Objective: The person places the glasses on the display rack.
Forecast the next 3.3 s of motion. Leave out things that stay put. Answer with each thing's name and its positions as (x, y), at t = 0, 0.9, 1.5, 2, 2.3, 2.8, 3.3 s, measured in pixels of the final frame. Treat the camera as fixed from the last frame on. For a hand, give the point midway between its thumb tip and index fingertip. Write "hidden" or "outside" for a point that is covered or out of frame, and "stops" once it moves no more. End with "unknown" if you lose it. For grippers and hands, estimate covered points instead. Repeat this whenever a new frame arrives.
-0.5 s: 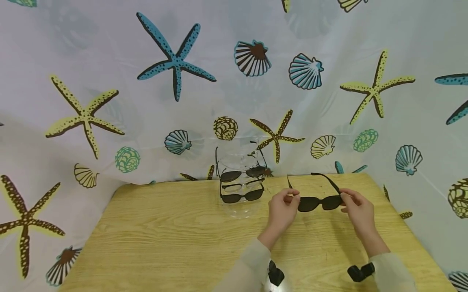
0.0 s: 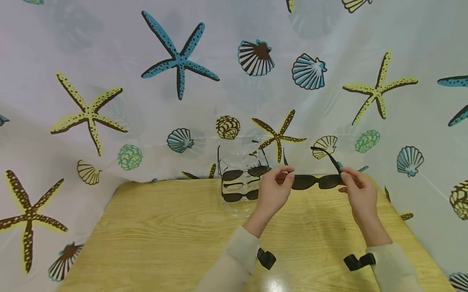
black sunglasses: (317, 181) (293, 164) (266, 158) (253, 155) (247, 154) stops
left hand: (277, 169) (253, 155) (228, 150) (214, 147) (210, 146) stops
right hand: (318, 168) (297, 151) (273, 146) (259, 143) (254, 143) stops

